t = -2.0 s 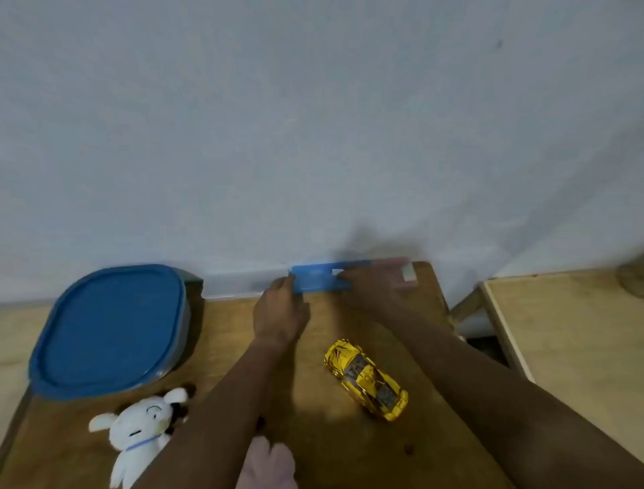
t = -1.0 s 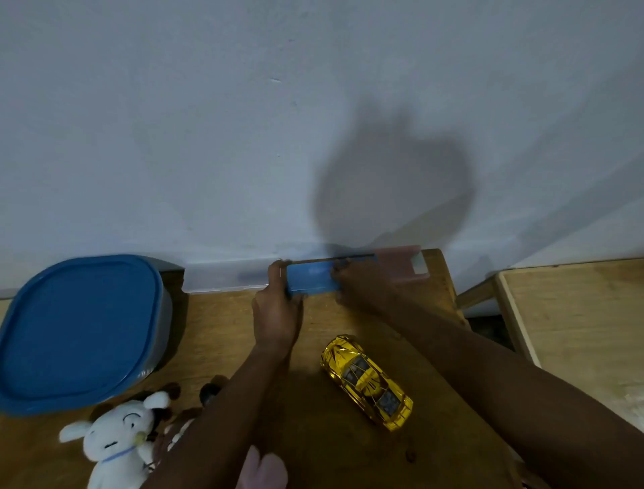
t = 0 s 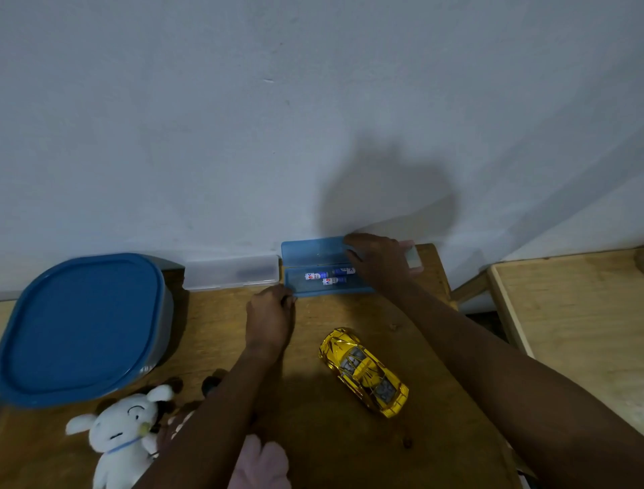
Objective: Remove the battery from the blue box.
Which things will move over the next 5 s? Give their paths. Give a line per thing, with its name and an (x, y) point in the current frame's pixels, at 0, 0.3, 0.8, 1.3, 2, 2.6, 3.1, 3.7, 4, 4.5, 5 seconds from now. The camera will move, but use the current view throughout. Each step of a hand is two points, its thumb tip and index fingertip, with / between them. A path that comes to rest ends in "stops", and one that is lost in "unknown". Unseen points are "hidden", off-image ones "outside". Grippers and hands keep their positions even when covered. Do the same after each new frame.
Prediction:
bunch of three blue and white batteries: (329, 275) (329, 275) (329, 275) (325, 278) (312, 283) (313, 279) (332, 302) (335, 293) stops
left hand: (290, 296)/(292, 293) (293, 297)/(294, 294) (298, 295)/(295, 293) (298, 295)/(295, 293) (297, 294)/(295, 292) (298, 295)/(295, 292) (297, 295)/(293, 292) (297, 297)/(288, 279) (300, 293)/(282, 269) (295, 290)/(284, 273) (292, 284)/(284, 274)
right hand: (352, 249)/(350, 251) (351, 265)/(346, 259) (339, 278)/(338, 269) (332, 280)/(331, 275) (317, 283)/(316, 283) (309, 285)/(317, 276) (328, 303)/(331, 300) (361, 269)/(364, 262) (357, 253)/(373, 246) (353, 277)/(352, 266) (354, 271)/(349, 259)

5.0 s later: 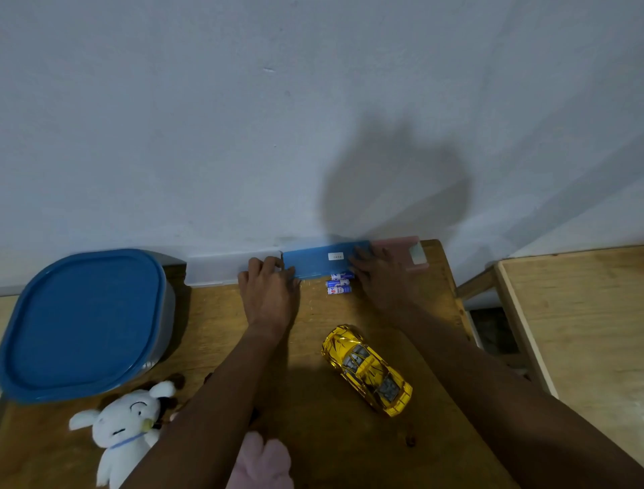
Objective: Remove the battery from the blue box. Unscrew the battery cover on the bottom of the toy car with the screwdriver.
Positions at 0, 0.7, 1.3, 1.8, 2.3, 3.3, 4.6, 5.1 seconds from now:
black-handled screwdriver: hidden hidden hidden hidden (235, 274) (245, 277) (430, 378) (453, 395)
gold toy car: (367, 370) (367, 370) (367, 370) (367, 370) (367, 370) (367, 370) (370, 377) (371, 383)
left hand: (294, 280)/(286, 270) (271, 299)/(255, 274) (228, 289)/(185, 266) (226, 287)/(180, 275) (228, 292)/(204, 279) (224, 298)/(213, 291) (407, 381)/(334, 353) (390, 399)/(348, 371)
right hand: (357, 267)/(352, 254) (328, 279)/(324, 260) (249, 284)/(248, 269) (271, 283)/(271, 278) (242, 265)/(256, 264) (251, 280)/(241, 266) (435, 393)/(425, 384) (448, 408)/(439, 401)

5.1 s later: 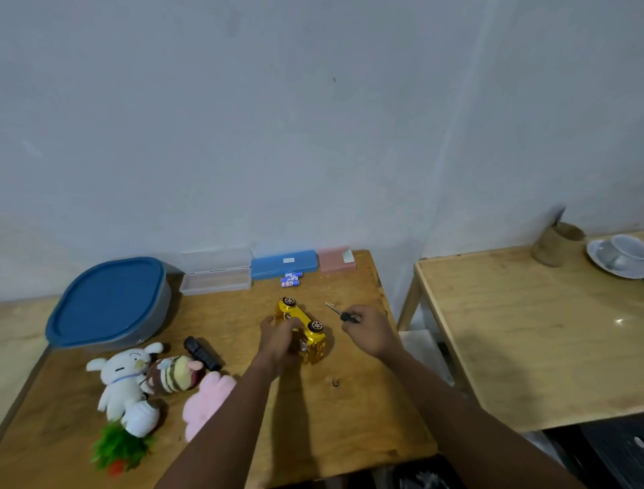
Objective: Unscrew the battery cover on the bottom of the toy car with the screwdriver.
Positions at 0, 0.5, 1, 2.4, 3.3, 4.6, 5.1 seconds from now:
black-handled screwdriver: (345, 316) (319, 291) (306, 272) (305, 274) (268, 268) (300, 264) (296, 264)
gold toy car: (301, 329) (283, 308) (274, 289) (277, 292) (261, 305) (281, 304) (279, 299)
black battery cover: hidden (283, 309) (275, 291) (280, 294) (260, 305) (282, 302) (279, 298)
left hand: (305, 324)/(284, 320) (277, 296)/(291, 298) (268, 274)/(282, 278) (273, 279)/(280, 279) (252, 286)/(267, 291) (275, 286)/(287, 290) (273, 281)/(284, 284)
right hand: (342, 325)/(337, 321) (315, 291)/(308, 289) (300, 271)/(297, 270) (295, 265)/(300, 269) (265, 266)/(261, 243) (297, 262)/(289, 242) (293, 264)/(285, 239)

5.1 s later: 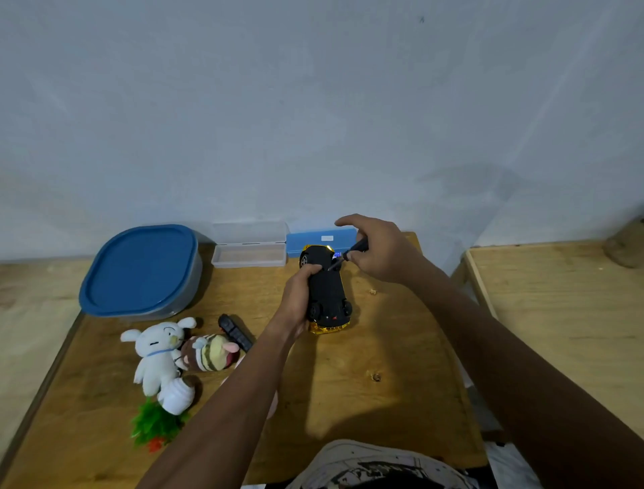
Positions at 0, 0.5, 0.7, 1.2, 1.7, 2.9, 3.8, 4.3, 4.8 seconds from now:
black-handled screwdriver: (350, 253) (350, 252) (351, 255) (355, 259) (348, 258) (412, 306) (410, 316) (409, 324) (409, 324)
gold toy car: (325, 288) (328, 288) (328, 287) (325, 284) (330, 294) (340, 325) (349, 328) (336, 326) (324, 333)
black battery cover: (326, 287) (328, 287) (328, 286) (325, 283) (329, 293) (341, 325) (349, 327) (337, 321) (323, 325)
left hand: (320, 268)/(332, 272) (322, 269)/(333, 272) (322, 268)/(334, 271) (318, 266)/(329, 269) (326, 273)/(335, 275) (337, 307)/(348, 309) (343, 310)/(356, 313) (322, 304)/(346, 310) (313, 313)/(334, 318)
right hand: (346, 253)/(338, 222) (346, 250)/(341, 227) (348, 237)/(353, 240) (364, 261)/(352, 253) (334, 273)/(339, 262) (402, 314)/(406, 313) (402, 322)/(412, 310) (337, 323)/(333, 293) (321, 337)/(317, 291)

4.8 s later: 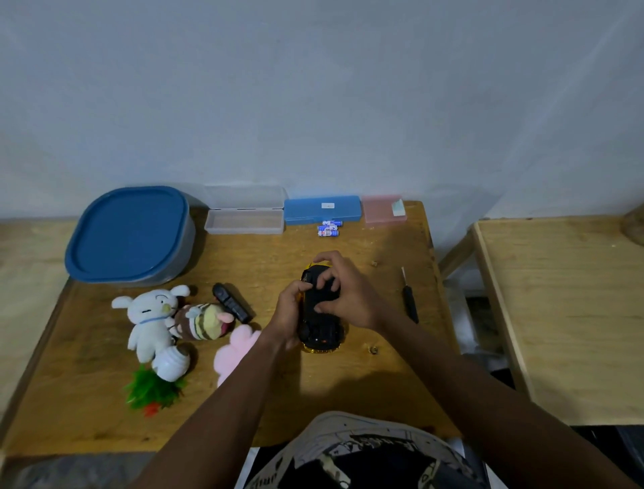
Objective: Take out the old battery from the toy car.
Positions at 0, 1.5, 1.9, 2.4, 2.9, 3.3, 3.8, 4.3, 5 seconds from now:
gold toy car: (321, 307) (307, 294) (315, 286) (321, 279) (324, 279) (324, 278) (320, 283) (315, 281) (312, 281)
black battery cover: (320, 298) hidden hidden hidden (345, 309) stops
blue and white battery: hidden (305, 285) (317, 278) (322, 270) (325, 271) (325, 269) (320, 273) (331, 262) (325, 268)
blue and white battery: hidden (307, 293) (316, 286) (320, 283) (324, 280) (322, 279) (317, 282) (313, 279) (310, 279)
blue and white battery: hidden (308, 300) (318, 294) (323, 288) (327, 288) (326, 287) (321, 290) (315, 287) (313, 287)
left hand: (310, 286)/(332, 291) (293, 280)/(313, 279) (307, 273)/(324, 270) (315, 266)/(333, 264) (316, 266)/(328, 261) (313, 263)/(328, 263) (303, 267)/(323, 265) (296, 262)/(316, 261) (294, 263)/(316, 262)
right hand: (318, 311)/(314, 263) (327, 284)/(329, 271) (323, 280)/(329, 259) (321, 272)/(334, 244) (322, 273)/(340, 241) (321, 273)/(341, 243) (322, 275)/(327, 265) (337, 255)/(326, 254) (325, 254)/(323, 258)

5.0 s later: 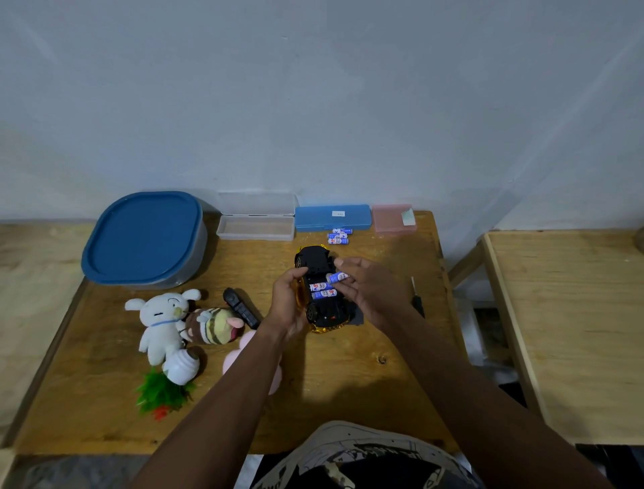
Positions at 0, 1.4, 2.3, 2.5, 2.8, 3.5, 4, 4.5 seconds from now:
blue and white battery: (337, 276) hidden hidden (366, 267) (360, 270) (349, 277) (357, 277) (359, 278)
blue and white battery: (321, 286) (329, 284) (328, 281) (346, 271) hidden hidden hidden hidden
right hand: (337, 262)/(335, 266) (315, 282)/(317, 283) (320, 280)/(320, 268) (345, 251)/(339, 251) (339, 261)/(343, 275) (329, 278)/(334, 272) stops

